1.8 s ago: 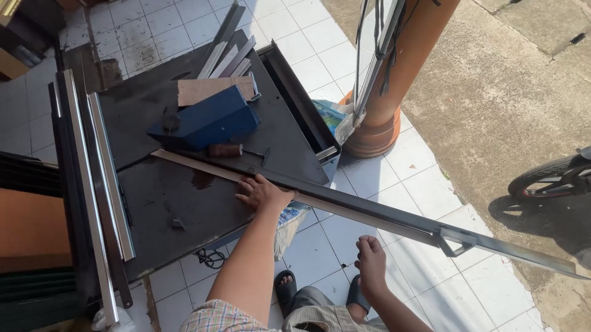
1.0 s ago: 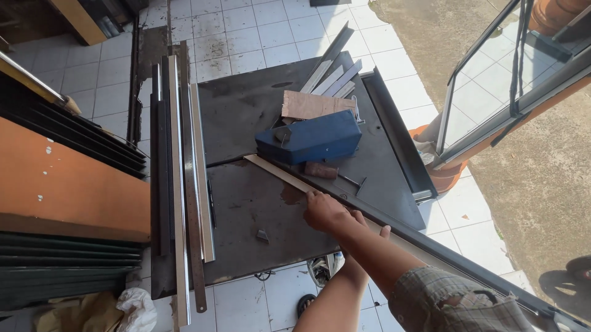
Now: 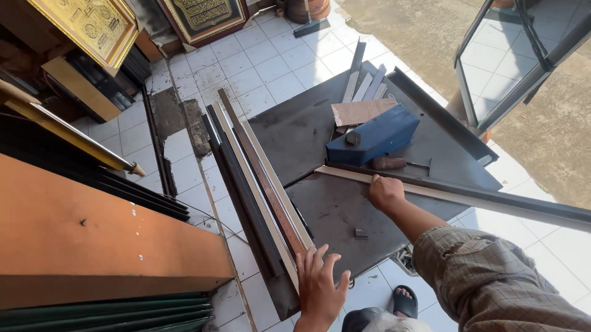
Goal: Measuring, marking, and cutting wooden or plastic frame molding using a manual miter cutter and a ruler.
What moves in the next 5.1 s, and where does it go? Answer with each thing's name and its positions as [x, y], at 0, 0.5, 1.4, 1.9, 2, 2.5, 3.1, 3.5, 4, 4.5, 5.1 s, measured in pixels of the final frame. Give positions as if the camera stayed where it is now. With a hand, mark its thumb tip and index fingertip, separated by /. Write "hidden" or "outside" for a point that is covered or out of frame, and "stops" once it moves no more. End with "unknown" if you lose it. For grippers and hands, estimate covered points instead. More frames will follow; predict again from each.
long beige molding strip with silver edge: [448, 196] [435, 192] [416, 184] [403, 176] [405, 177] [404, 177] [417, 170] [429, 161] [408, 175] [389, 187] [345, 176]
left hand: [346, 271]/[340, 260] [266, 226]/[263, 217] [275, 145]/[276, 134] [279, 143]/[280, 116] [280, 144]/[281, 115] [282, 146]/[283, 116] [294, 141]/[293, 110] [309, 133]/[307, 104] [286, 144]/[286, 114] [264, 154]/[271, 136] [255, 135]/[264, 132]
right hand: [378, 187]/[377, 188] [363, 184]/[364, 182] [338, 172]/[355, 171] [327, 156]/[347, 163] [327, 156]/[348, 163] [330, 156]/[350, 162] [341, 150]/[363, 156] [356, 141]/[378, 148] [333, 155]/[355, 160] [312, 176]/[321, 168] [303, 160]/[303, 155]

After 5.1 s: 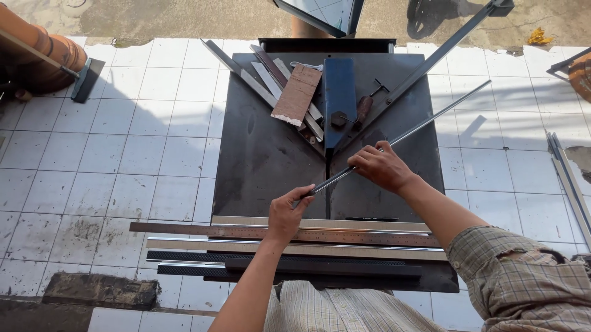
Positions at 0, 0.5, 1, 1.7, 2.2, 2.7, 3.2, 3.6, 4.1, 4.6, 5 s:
long beige molding strip with silver edge: [393, 141] [373, 184] [348, 210] [346, 206] stops
long beige molding strip with silver edge: [300, 250] [300, 250] [300, 250] [300, 250] [308, 254] [259, 212] [251, 119] [249, 112] [251, 95] stops
left hand: [312, 198]/[314, 186] [196, 188]/[200, 193] [294, 228]/[287, 229] [295, 224]/[295, 217] [305, 255]/[306, 242] [277, 215]/[280, 205] [289, 156]/[277, 143] [315, 169]/[295, 153] [306, 151]/[286, 129] stops
right hand: [356, 168]/[353, 164] [388, 191]/[386, 182] [348, 219]/[342, 206] [313, 217]/[314, 206] [316, 234]/[316, 231] [351, 239]/[348, 224] [331, 177]/[332, 174] [347, 181]/[343, 174] [359, 167]/[366, 148] [353, 170]/[367, 149] [352, 170]/[366, 149]

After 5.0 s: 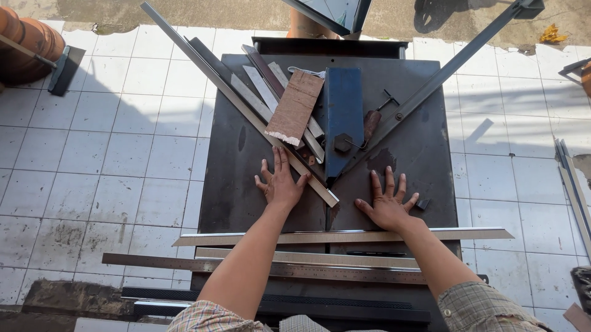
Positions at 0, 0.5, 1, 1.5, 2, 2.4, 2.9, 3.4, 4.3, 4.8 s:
long beige molding strip with silver edge: [242, 108] [243, 85] [241, 104] [244, 110] [244, 110] [244, 110] [244, 110] [256, 134] [420, 159] [423, 128]
small dark molding offcut: [423, 204] [423, 204] [423, 204] [437, 189] hidden hidden hidden hidden hidden hidden
small beige molding offcut: hidden [343, 191] [343, 191] [525, 174] outside hidden hidden hidden hidden hidden
left hand: [308, 174]/[281, 148] [308, 149]/[283, 123] [308, 172]/[283, 145] [326, 189]/[307, 172] [484, 209]/[482, 192] [510, 205]/[511, 199] [375, 216]/[388, 232] [329, 226]/[335, 192] [307, 218]/[302, 211] [341, 228]/[337, 210]
right hand: [356, 199]/[372, 174] [357, 173]/[372, 148] [358, 193]/[366, 183] [416, 202]/[417, 188] [510, 181]/[505, 175] [504, 148]/[498, 148] [356, 202]/[357, 200] [344, 214]/[345, 204] [535, 123]/[509, 123] [401, 154]/[417, 140]

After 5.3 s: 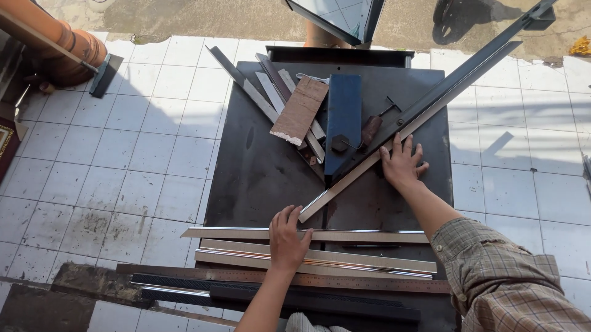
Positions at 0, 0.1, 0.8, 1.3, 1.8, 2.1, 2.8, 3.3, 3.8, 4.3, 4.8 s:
long beige molding strip with silver edge: [406, 132] [412, 127] [431, 119] [431, 119] [442, 107] [444, 104] [471, 82] [471, 82] [471, 80] [469, 81] [464, 86]
left hand: [310, 229]/[301, 209] [311, 227]/[304, 211] [521, 221]/[515, 241] [556, 193]/[551, 195] [455, 107]/[425, 129] [450, 95]/[426, 128] [446, 94]/[421, 132] [448, 91]/[423, 132] [454, 82]/[428, 131] [452, 87]/[427, 131] [450, 88]/[424, 135]
right hand: [384, 147]/[397, 135] [391, 140]/[403, 131] [535, 129]/[536, 142] outside/[575, 119] [564, 32]/[543, 50] [565, 15]/[550, 25] [562, 11]/[550, 21] [560, 12]/[553, 17] [557, 9]/[552, 16] [555, 10]/[546, 19] [549, 13]/[541, 24]

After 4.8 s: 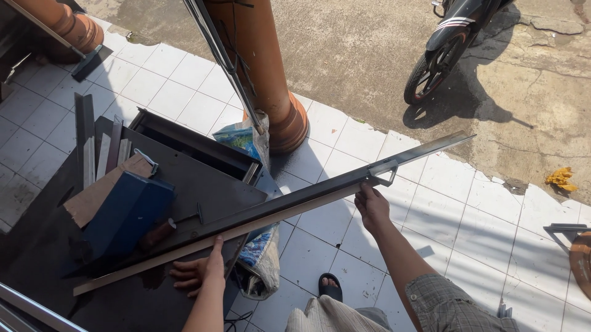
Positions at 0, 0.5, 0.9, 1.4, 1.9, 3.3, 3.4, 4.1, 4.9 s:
long beige molding strip with silver edge: [223, 236] [223, 237] [220, 239] [221, 238] [228, 234] [199, 269] [192, 278] [185, 290] [125, 301]
left hand: [215, 232]/[178, 268] [211, 230]/[181, 269] [216, 237]/[179, 269] [223, 236]/[183, 264] [217, 231]/[177, 265] outside outside outside outside
right hand: [363, 183]/[363, 187] [363, 183]/[364, 183] [360, 183]/[369, 183] [361, 182]/[370, 183] [303, 217]/[309, 214] [155, 286]/[162, 276] [152, 294]/[159, 283] [142, 311]/[145, 291] [72, 313]/[116, 295]

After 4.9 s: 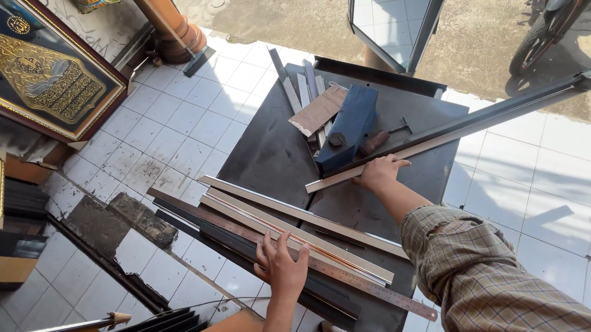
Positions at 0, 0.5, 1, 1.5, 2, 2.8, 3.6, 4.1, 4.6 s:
long beige molding strip with silver edge: [434, 142] [411, 136] [399, 133] [394, 129] [405, 108] [393, 132] [368, 182] [318, 212] [293, 211]
small beige molding offcut: hidden hidden hidden hidden [298, 168] [288, 189] hidden hidden hidden
left hand: [306, 247]/[292, 234] [283, 192]/[272, 181] [278, 173]/[268, 145] [281, 171]/[270, 143] [291, 154]/[279, 127] [289, 192]/[283, 184] [255, 199]/[258, 186] [217, 176]/[217, 171] [226, 187]/[229, 177]
right hand: [349, 178]/[375, 169] [334, 168]/[367, 162] [332, 166]/[366, 159] [330, 161]/[368, 150] [339, 143]/[378, 132] [328, 166]/[363, 154] [308, 186]/[309, 179] [339, 226]/[343, 219] [373, 248]/[373, 235]

